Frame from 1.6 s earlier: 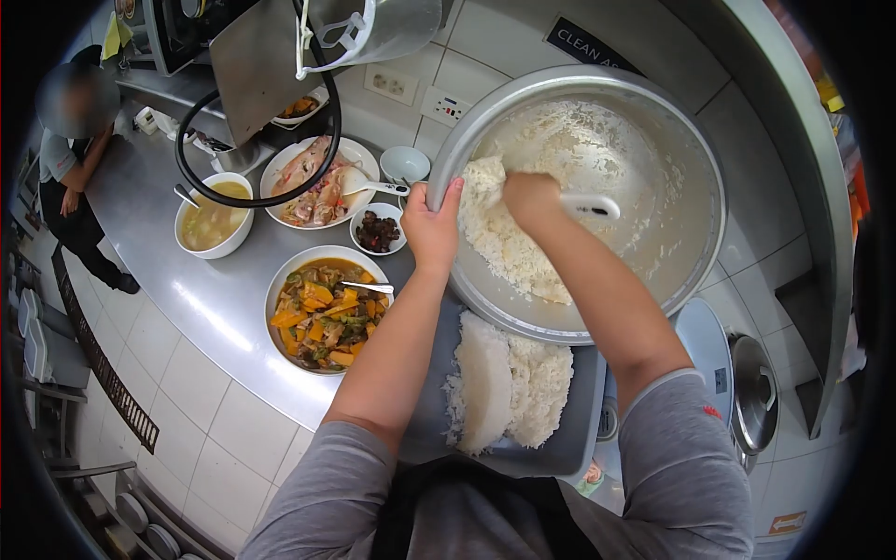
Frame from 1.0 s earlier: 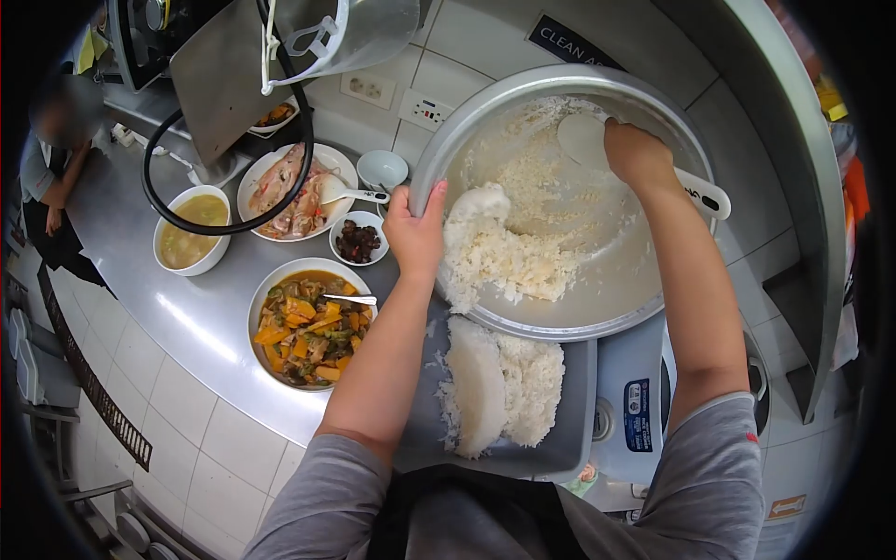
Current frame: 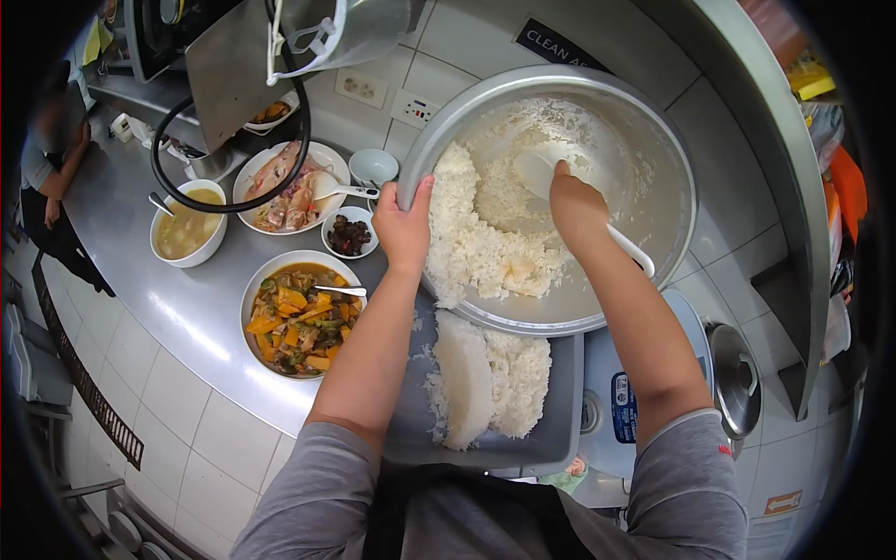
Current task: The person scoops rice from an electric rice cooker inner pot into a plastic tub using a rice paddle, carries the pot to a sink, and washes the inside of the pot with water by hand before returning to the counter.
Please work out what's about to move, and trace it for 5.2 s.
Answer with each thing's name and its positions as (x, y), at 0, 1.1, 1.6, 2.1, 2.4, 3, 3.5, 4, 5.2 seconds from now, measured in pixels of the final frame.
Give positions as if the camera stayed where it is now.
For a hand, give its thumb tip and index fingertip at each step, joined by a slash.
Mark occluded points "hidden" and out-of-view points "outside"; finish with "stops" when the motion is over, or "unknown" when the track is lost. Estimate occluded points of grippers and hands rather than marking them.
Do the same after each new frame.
white plastic rice paddle: (577, 207) (578, 215) (578, 229) (601, 180) (597, 153) (535, 240) (543, 149) (543, 264) (639, 209)
clump of cooked white rice: (483, 245) (480, 237) (476, 244) (481, 237) (481, 239) (467, 236) (480, 235) (485, 273) (504, 302)
left hand: (427, 180)/(416, 195) (430, 177)/(416, 193) (430, 177)/(416, 194) (431, 173)/(415, 192) (429, 177)/(416, 194) (429, 177)/(414, 192) (430, 175)/(415, 188) (429, 175)/(413, 193) (444, 165)/(423, 180)
right hand: (566, 193)/(566, 182) (564, 201)/(558, 176) (563, 211)/(562, 202) (583, 170)/(583, 154) (582, 129)/(583, 114) (510, 223)/(510, 211) (513, 148)/(497, 126) (528, 246)/(524, 235) (652, 230)/(657, 204)

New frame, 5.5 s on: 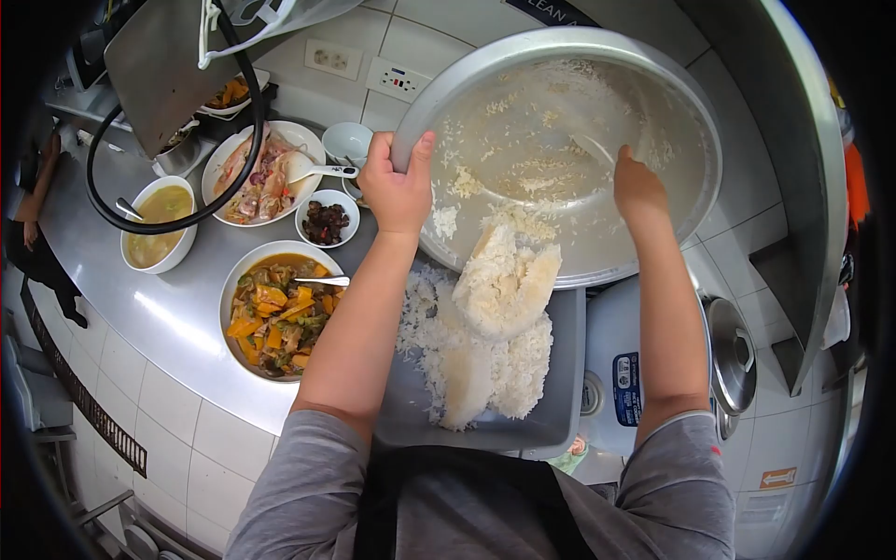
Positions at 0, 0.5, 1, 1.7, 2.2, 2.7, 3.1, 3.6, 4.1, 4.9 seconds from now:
metal rice cooker inner pot: (557, 158) (555, 159) (561, 160) (566, 160) (563, 161) (558, 156) (560, 153) (560, 155) (578, 167) (582, 164)
white plastic rice paddle: (609, 162) (514, 202) (558, 209) (629, 94) (562, 236) (497, 198) (530, 143) (529, 162) (569, 206) (571, 224)
left hand: (432, 134)/(408, 151) (434, 133)/(410, 151) (437, 131)/(410, 149) (431, 131)/(408, 149) (431, 132)/(407, 151) (430, 134)/(406, 153) (387, 147)/(403, 150) (407, 145)/(404, 152) (445, 143)/(413, 156) (457, 170)/(413, 170)
right hand: (629, 174)/(632, 161) (537, 207)/(536, 194) (560, 190)/(562, 179) (642, 124)/(648, 104) (571, 241)/(583, 218) (503, 202)/(508, 205) (512, 139)/(499, 126) (505, 161)/(497, 154) (584, 237)/(576, 221) (539, 207)/(540, 180)

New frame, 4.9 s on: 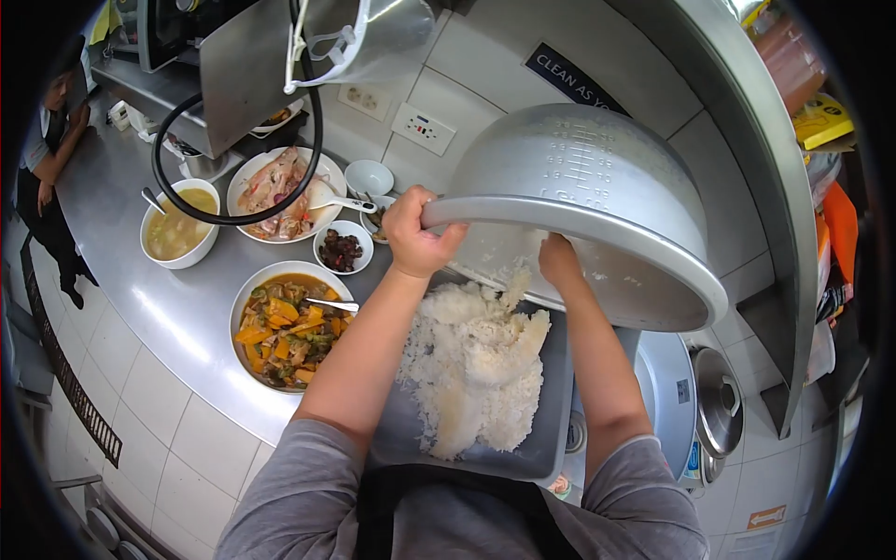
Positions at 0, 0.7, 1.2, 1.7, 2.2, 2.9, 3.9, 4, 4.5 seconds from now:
metal rice cooker inner pot: (577, 217) (574, 214) (573, 212) (583, 212) (579, 215) (642, 338) outside outside hidden
white plastic rice paddle: (566, 274) (566, 289) (503, 342) (448, 397) stops
left hand: (471, 215)/(434, 211) (457, 209)/(430, 203) (449, 202)/(425, 198) (448, 202)/(422, 199) (452, 220)/(425, 221) (358, 468)/(314, 454) unknown
right hand: (538, 256)/(541, 232) (555, 300)/(560, 280) (516, 364)/(528, 344) (548, 372)/(578, 337) (614, 304)/(611, 296) (653, 413)/(652, 391) outside outside (133, 551)/(134, 550)

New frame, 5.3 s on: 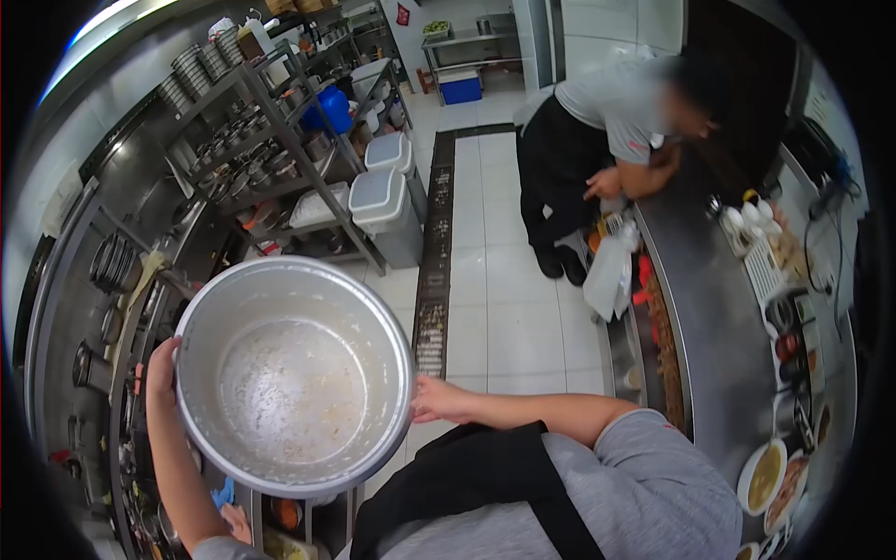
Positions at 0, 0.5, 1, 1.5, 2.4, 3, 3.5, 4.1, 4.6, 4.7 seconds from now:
metal rice cooker inner pot: (294, 377) (354, 191) (384, 111) (413, 75) (441, 49) (490, 33) (498, 28) (496, 29) stops
left hand: (178, 337)/(191, 340) (290, 143)/(292, 150) (343, 74)/(342, 79) (383, 48)/(383, 52) (416, 32)/(415, 35) (467, 25)/(467, 27) (475, 25)/(475, 26) stops
right hand: (412, 402)/(405, 385) (425, 197)/(421, 195) (431, 112)/(431, 113) (447, 71)/(447, 73) (468, 40)/(468, 42) (506, 19)/(507, 20) (511, 14)/(513, 16) (516, 17)/(516, 19) (515, 25)/(516, 24) (514, 16)/(514, 17)

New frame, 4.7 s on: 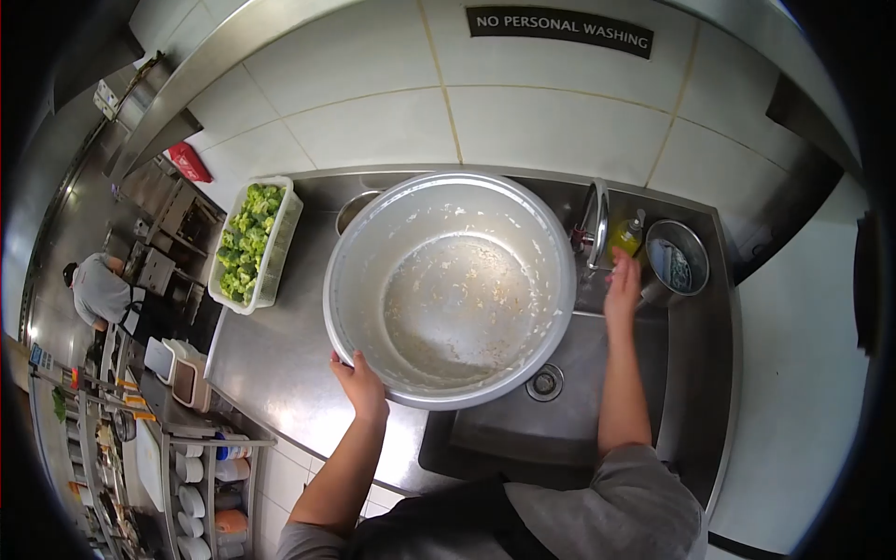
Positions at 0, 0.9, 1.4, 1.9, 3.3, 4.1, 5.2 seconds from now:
chrome gooseneck faucet: (598, 224) (576, 207) stops
small round white cap: hidden hidden hidden hidden hidden (435, 301) (499, 254)
left hand: (357, 353)/(341, 347) (346, 320)/(318, 306) (551, 267)/(546, 274) (465, 314)/(473, 272) (384, 337)/(384, 325) (346, 317)/(322, 296) (340, 322)/(315, 300)
right hand: (609, 262)/(607, 253) (519, 268)/(518, 267) (658, 284)/(653, 283) (653, 265)/(653, 265) (659, 242)/(663, 241) (446, 312)/(442, 288) (502, 260)/(495, 239)

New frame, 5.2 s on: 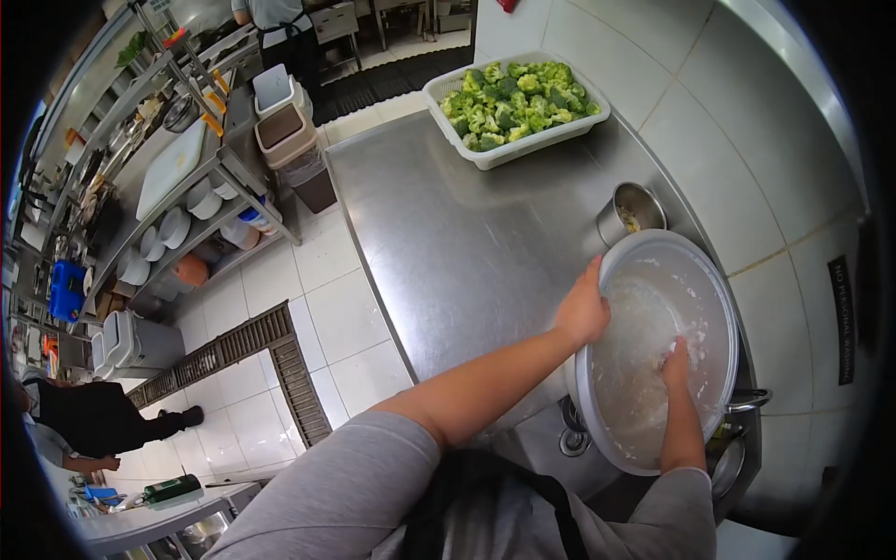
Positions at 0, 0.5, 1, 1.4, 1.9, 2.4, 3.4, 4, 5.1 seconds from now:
metal rice cooker inner pot: (655, 351) (656, 353) (647, 354) (647, 353) (649, 353) (653, 350) (627, 343) (644, 349) (536, 335)
small round white cap: (671, 347) (667, 354) (641, 354) (663, 330) (635, 353) (657, 375) (657, 375) (657, 375) (509, 315)
left hand: (600, 299)/(593, 254) (603, 299)/(593, 259) (605, 296)/(598, 260) (604, 296)/(597, 259) (602, 296)/(596, 258) (605, 298)/(595, 260) (609, 295)/(604, 260) (607, 295)/(601, 258) (463, 221)/(473, 186)
right hand: (664, 351)/(676, 333) (650, 358)/(663, 347) (639, 359)/(655, 347) (646, 336)/(663, 326) (625, 364)/(643, 345) (693, 387)/(696, 390) (695, 408)/(691, 399) (711, 436)/(705, 423) (462, 338)/(483, 306)

